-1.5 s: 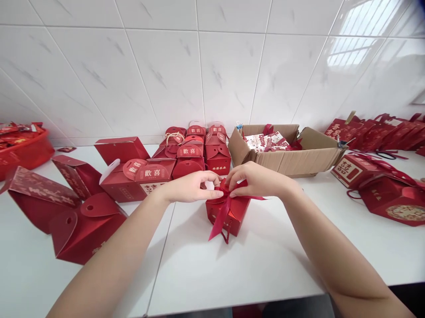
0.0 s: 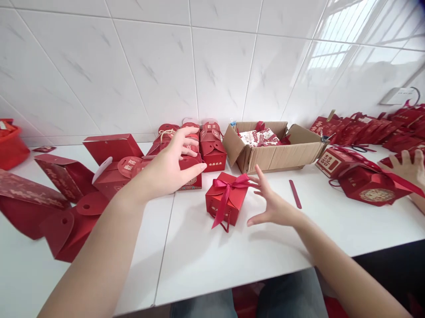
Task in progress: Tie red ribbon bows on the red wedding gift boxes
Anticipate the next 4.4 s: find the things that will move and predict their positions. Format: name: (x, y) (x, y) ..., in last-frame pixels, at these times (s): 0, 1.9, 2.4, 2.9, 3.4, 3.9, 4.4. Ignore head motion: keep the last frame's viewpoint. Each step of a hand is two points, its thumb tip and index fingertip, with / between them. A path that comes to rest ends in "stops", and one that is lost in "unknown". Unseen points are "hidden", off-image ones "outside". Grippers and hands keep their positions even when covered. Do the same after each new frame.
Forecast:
red square gift box with rounded flaps: (72, 227) (72, 227) (72, 227) (195, 220) (254, 188) (249, 184) (248, 181)
right hand: (250, 222)/(259, 165) (327, 164)/(332, 160) (327, 176)/(340, 167) (328, 176)/(339, 166) (339, 168)/(353, 161) (274, 129)/(273, 121) (281, 149)/(282, 148)

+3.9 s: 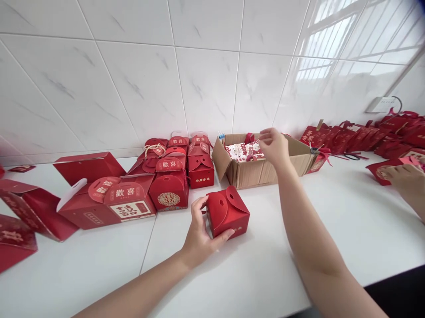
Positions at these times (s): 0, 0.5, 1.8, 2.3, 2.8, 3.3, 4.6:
red satin ribbon: hidden hidden (274, 154) (279, 138) (276, 155) hidden hidden
right hand: (261, 143)/(260, 134) (271, 163)/(272, 162) (271, 159)/(267, 147) (296, 123)/(291, 121) (283, 136)/(280, 132) (256, 164)/(249, 160) (260, 188)/(270, 188)

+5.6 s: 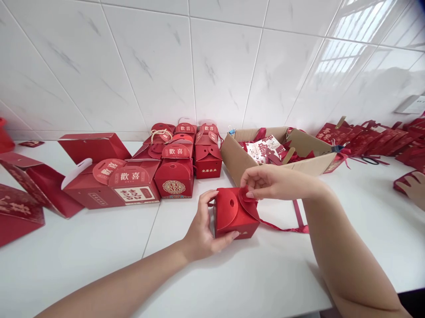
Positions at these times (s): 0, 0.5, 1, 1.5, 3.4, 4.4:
red square gift box with rounded flaps: (236, 214) (236, 214) (237, 214) (240, 218) (240, 218) (241, 225)
red satin ribbon: (279, 229) (279, 229) (280, 228) (281, 229) (316, 246) (264, 242)
left hand: (235, 233)/(221, 194) (235, 234)/(221, 195) (236, 234)/(223, 195) (238, 240)/(223, 196) (235, 211)/(226, 199) (214, 192)/(218, 184)
right hand: (247, 196)/(245, 193) (246, 198)/(239, 194) (242, 197)/(239, 195) (260, 202)/(258, 196) (299, 154)/(294, 144) (229, 190)/(211, 174)

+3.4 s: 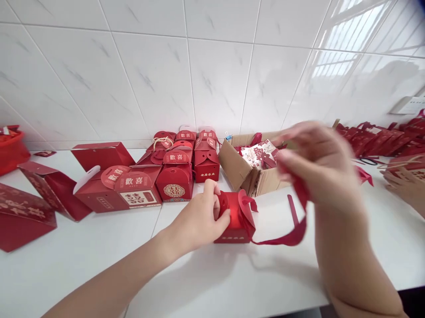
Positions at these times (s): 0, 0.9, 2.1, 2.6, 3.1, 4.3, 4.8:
red satin ribbon: (292, 238) (255, 239) (205, 192) (228, 197) (231, 196) (239, 212) (238, 213)
left hand: (229, 211)/(220, 200) (210, 194)/(213, 187) unknown
right hand: (278, 158)/(275, 149) (223, 192)/(206, 178) (256, 193)/(263, 194) (267, 156)/(269, 153) (266, 165)/(268, 157) (286, 101)/(277, 113) (280, 109)/(271, 120)

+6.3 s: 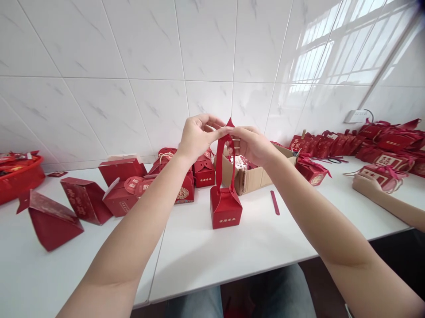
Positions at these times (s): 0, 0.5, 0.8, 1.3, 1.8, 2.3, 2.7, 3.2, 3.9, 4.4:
red satin ribbon: (224, 181) (225, 180) (225, 183) (221, 172) (223, 178) (225, 199) (227, 197) (227, 199) stops
left hand: (231, 131)/(225, 129) (233, 139)/(225, 137) (221, 154)/(220, 164) (219, 166)/(223, 165) (184, 169)/(179, 166) (170, 212)/(166, 213) (205, 197)/(203, 196) (221, 195)/(209, 204) stops
right hand: (225, 131)/(227, 140) (228, 134)/(228, 139) (234, 155)/(226, 159) (230, 164)/(221, 162) (263, 171)/(260, 177) (281, 200)/(283, 210) (257, 191)/(255, 187) (234, 194)/(248, 200) (244, 199)/(248, 205) (246, 194)/(256, 206)

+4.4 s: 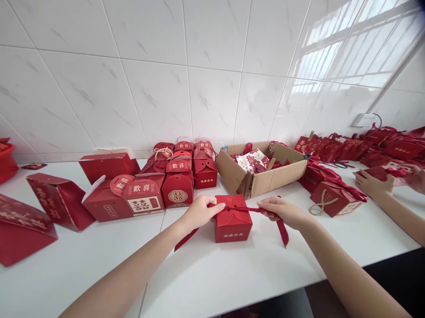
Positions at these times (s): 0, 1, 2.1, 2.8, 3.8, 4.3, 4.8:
red square gift box with rounded flaps: (232, 219) (232, 219) (230, 229) (227, 224) (228, 216) (326, 212) hidden
red satin ribbon: (232, 208) (233, 208) (234, 204) (228, 205) (229, 203) (344, 203) hidden
left hand: (228, 205)/(210, 212) (221, 200)/(206, 211) (224, 210)/(228, 219) (213, 201)/(215, 204) (194, 188)/(205, 173) (218, 211)/(217, 198) (224, 211)/(225, 196)
right hand: (257, 203)/(268, 217) (267, 229)/(273, 240) (235, 212)/(244, 212) (247, 206)/(252, 210) (254, 237)/(248, 189) (325, 223)/(331, 207) unknown

